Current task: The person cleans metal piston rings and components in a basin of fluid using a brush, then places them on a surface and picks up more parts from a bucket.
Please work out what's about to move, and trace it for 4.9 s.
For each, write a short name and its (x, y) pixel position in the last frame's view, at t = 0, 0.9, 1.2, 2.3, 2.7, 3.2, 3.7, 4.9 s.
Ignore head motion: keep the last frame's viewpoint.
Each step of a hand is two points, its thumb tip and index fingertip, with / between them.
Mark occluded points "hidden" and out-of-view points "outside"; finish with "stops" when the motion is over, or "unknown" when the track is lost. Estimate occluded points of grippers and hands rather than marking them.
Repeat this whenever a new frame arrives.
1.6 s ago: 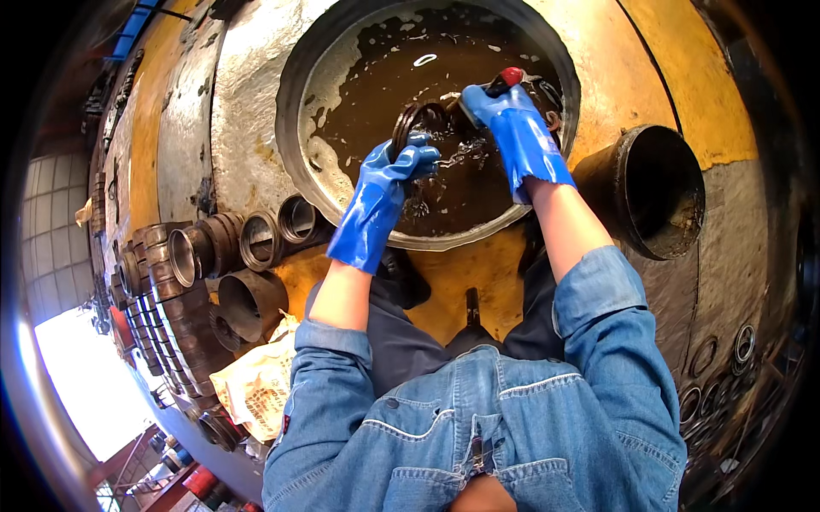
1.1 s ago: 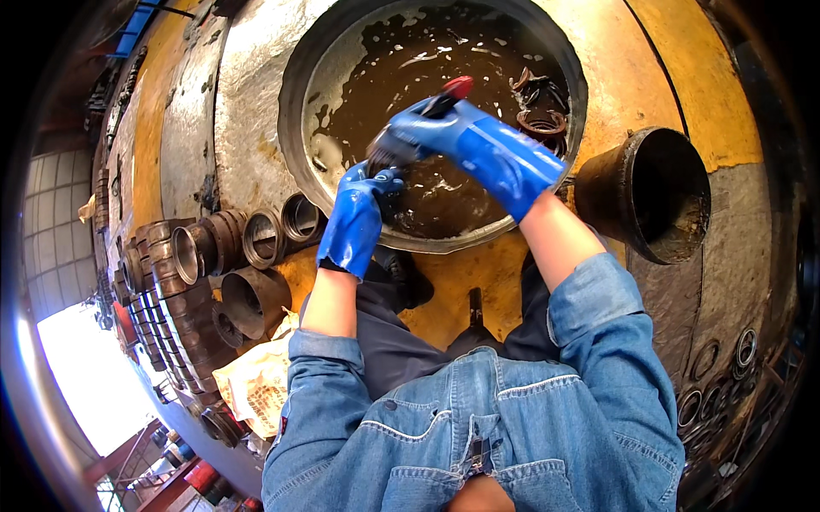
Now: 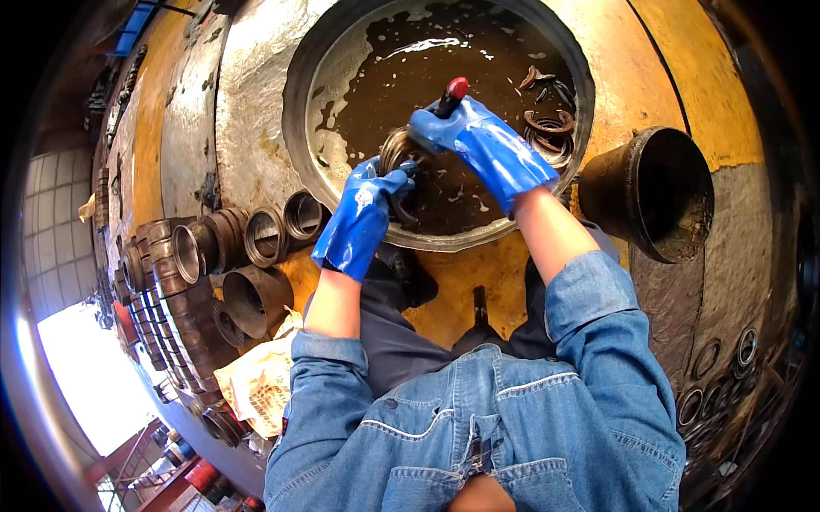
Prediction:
brush with red-tipped black handle: (442, 113) (460, 99) (449, 107) (502, 95) (430, 116) (437, 109) (439, 108) (444, 113)
bunch of dark piston rings: (401, 172) (404, 171) (407, 163) (428, 146) (401, 173) (408, 162) (404, 165) (403, 156)
left hand: (402, 171)/(406, 157) (397, 167)/(402, 157) (402, 166)/(406, 155) (415, 149)/(426, 146) (401, 159)/(408, 152) (411, 161)/(413, 144) (408, 164)/(412, 145) (394, 167)/(397, 159)
right hand: (422, 127)/(433, 138) (434, 105)/(438, 114) (432, 113)/(441, 118) (486, 98)/(500, 94) (403, 131)/(416, 133) (421, 114)/(436, 122) (422, 109)/(435, 120) (424, 115)/(435, 132)

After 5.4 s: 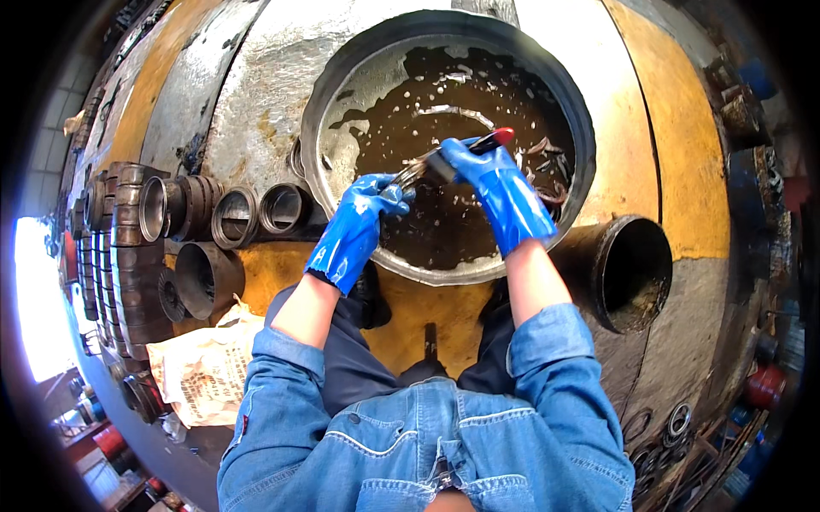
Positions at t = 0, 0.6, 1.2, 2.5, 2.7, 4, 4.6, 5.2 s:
brush with red-tipped black handle: (469, 151) (522, 154) (452, 152) (522, 151) (453, 149) (514, 148) (470, 146) (480, 156)
bunch of dark piston rings: (409, 178) (438, 166) (404, 185) (426, 194) (390, 184) (444, 164) (408, 180) (420, 183)
left hand: (398, 190)/(401, 178) (433, 173)/(438, 171) (409, 180)/(416, 173) (419, 176)/(432, 179) (401, 188)/(407, 178) (434, 186)/(434, 171) (399, 178)/(404, 173) (402, 184)/(407, 176)
right hand: (444, 152)/(449, 169) (509, 143)/(510, 155) (432, 154)/(438, 161) (502, 143)/(497, 158) (448, 141)/(444, 153) (496, 146)/(503, 159) (450, 146)/(448, 161) (467, 151)/(469, 164)

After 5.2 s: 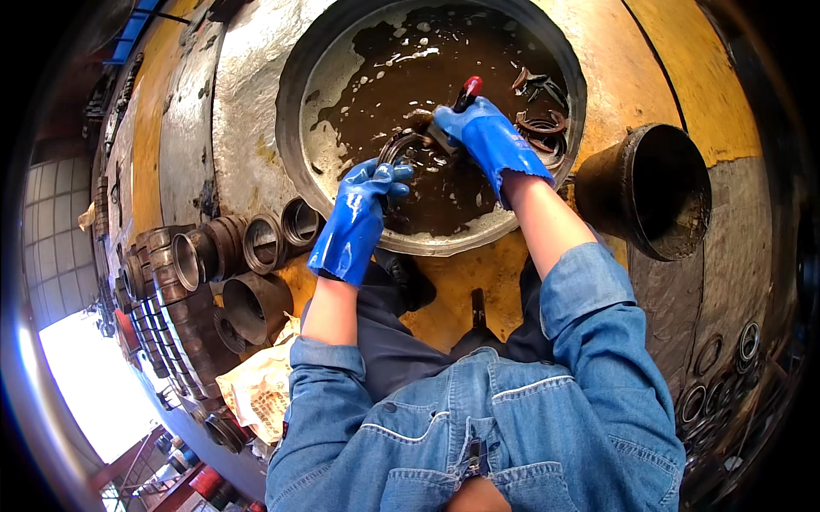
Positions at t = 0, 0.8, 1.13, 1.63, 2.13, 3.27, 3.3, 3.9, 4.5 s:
brush with red-tipped black handle: (456, 115) (465, 98) (446, 108) (458, 111) (442, 109) (476, 141) stops
bunch of dark piston rings: (407, 163) (406, 162) (403, 163) (412, 161) (379, 146) (376, 144) (379, 143) (389, 132) (411, 127)
left hand: (389, 170)/(394, 160) (392, 160)/(401, 162) (387, 166)/(393, 159) (391, 167)/(396, 162) (354, 134)/(372, 128) (331, 136)/(359, 119) (326, 137)/(355, 119) (336, 134)/(346, 117) (378, 152)/(386, 145)
right hand: (444, 115)/(454, 126) (445, 101)/(450, 113) (427, 113)/(434, 127) (434, 120)/(443, 133) (423, 121)/(430, 117) (484, 97)/(496, 94) (483, 96)/(493, 93) (436, 100)/(416, 112) (458, 92)/(444, 116)

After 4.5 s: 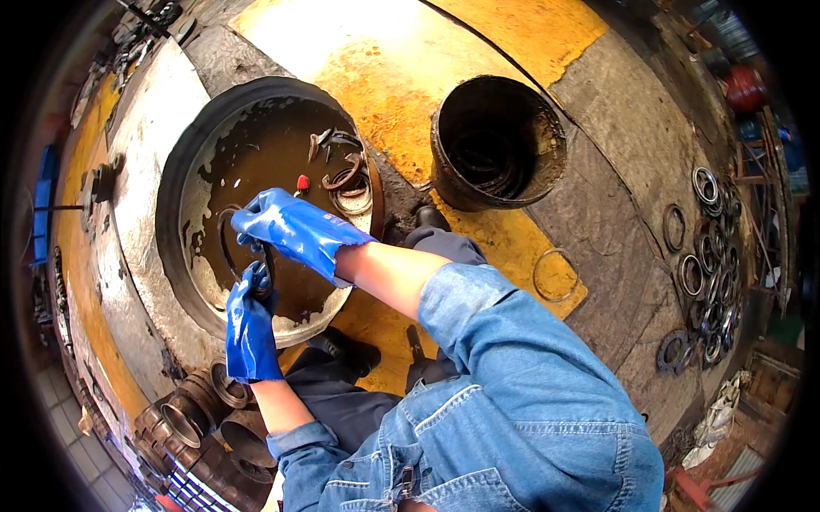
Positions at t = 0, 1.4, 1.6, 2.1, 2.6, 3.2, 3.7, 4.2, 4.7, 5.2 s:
bunch of dark piston rings: (247, 251) (245, 250) (240, 250) (238, 262) (197, 298) (222, 276) (232, 282) (196, 285) (196, 287) (229, 261)
thin silver metal ring: hidden hidden hidden (234, 223) hidden hidden (210, 254) (237, 191) (232, 209) (228, 225)
small metal ring: hidden hidden hidden hidden (272, 174) (254, 204) (249, 230) (268, 163) (264, 175) (261, 186)
left hand: (247, 277)/(253, 266) (220, 280)/(227, 264) (218, 279)/(222, 266) (208, 286)/(210, 270) (175, 327)/(168, 315) (189, 313)/(193, 290) (196, 295)/(200, 276) (175, 321)/(173, 299) (176, 321)/(167, 312) (212, 283)/(215, 268)
right hand: (237, 220)/(247, 238) (260, 202)/(278, 203) (254, 198)/(277, 194) (250, 171)/(235, 184) (246, 193)/(249, 203) (243, 224)/(258, 220) (225, 207)/(217, 220) (262, 130)/(242, 150) (230, 208)/(235, 229) (238, 215)/(245, 214)

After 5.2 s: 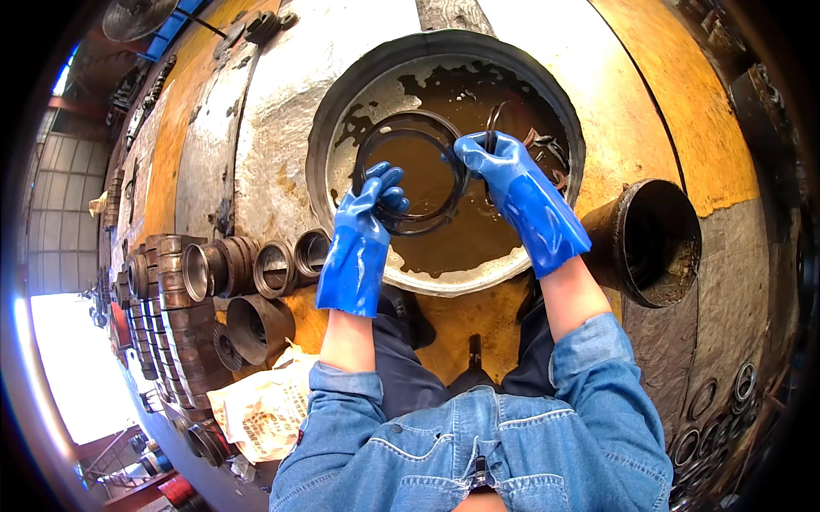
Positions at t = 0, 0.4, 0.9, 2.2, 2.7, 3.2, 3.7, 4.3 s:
bunch of dark piston rings: (410, 173) (421, 178) (404, 175) (334, 398) (262, 357) hidden hidden hidden
thin silver metal ring: (438, 144) (425, 152) (485, 119) (470, 142) (473, 142) (459, 158) (443, 180) (395, 208)
small metal ring: (495, 138) (509, 130) (554, 125) hidden hidden hidden hidden hidden
left hand: (373, 178)/(382, 167) (388, 179)/(394, 162) (364, 178)/(376, 159) (319, 391)/(327, 385) (245, 370)/(247, 359) (235, 373)/(242, 361) (359, 206)/(376, 196) (392, 183)/(411, 174)
right hand: (458, 144)/(457, 147) (476, 134)/(471, 131) (527, 109)/(518, 100) (482, 122)/(470, 117) (485, 121)/(475, 119) (462, 145)/(453, 140) (414, 188)/(410, 187) (399, 227)/(398, 219)

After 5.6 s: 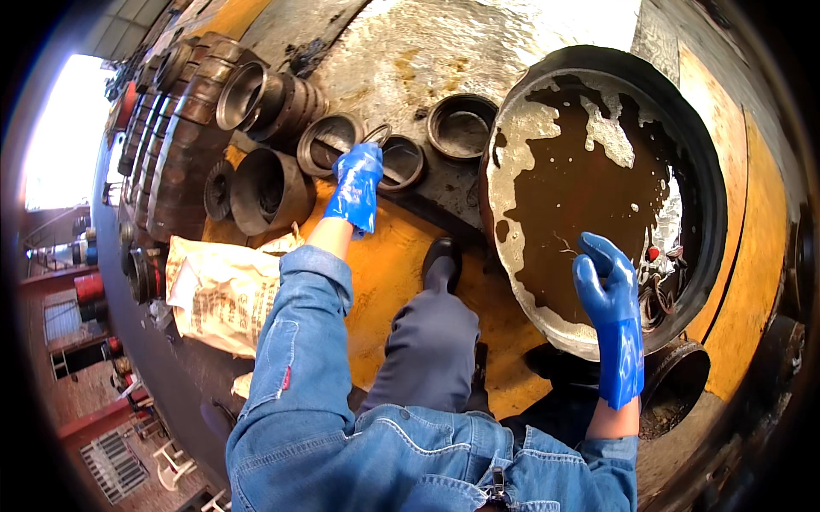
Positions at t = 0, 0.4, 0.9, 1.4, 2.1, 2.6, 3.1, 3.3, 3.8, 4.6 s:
thin silver metal ring: (368, 145) (386, 156) (391, 160) hidden hidden hidden hidden hidden hidden hidden
bunch of greasy black rings: hidden hidden hidden hidden hidden (610, 358) (610, 358) (610, 358) (610, 359) (679, 380)
left hand: (375, 155)/(374, 156) (392, 174)/(392, 173) (419, 185)/(404, 180) (410, 172)/(403, 167) (581, 282)/(580, 257) (557, 300)/(555, 278) (554, 312)/(550, 290) (553, 310)/(548, 301) (551, 308)/(547, 295) (548, 296)/(542, 278)
right hand: (585, 260)/(588, 240) (569, 274)/(576, 253) (568, 276)/(575, 254) (565, 269)/(570, 251) (730, 303)/(717, 284) (642, 382)/(639, 379) (613, 378)/(612, 374) (615, 385)/(614, 382) (623, 387)/(624, 382) (699, 383)/(702, 384)

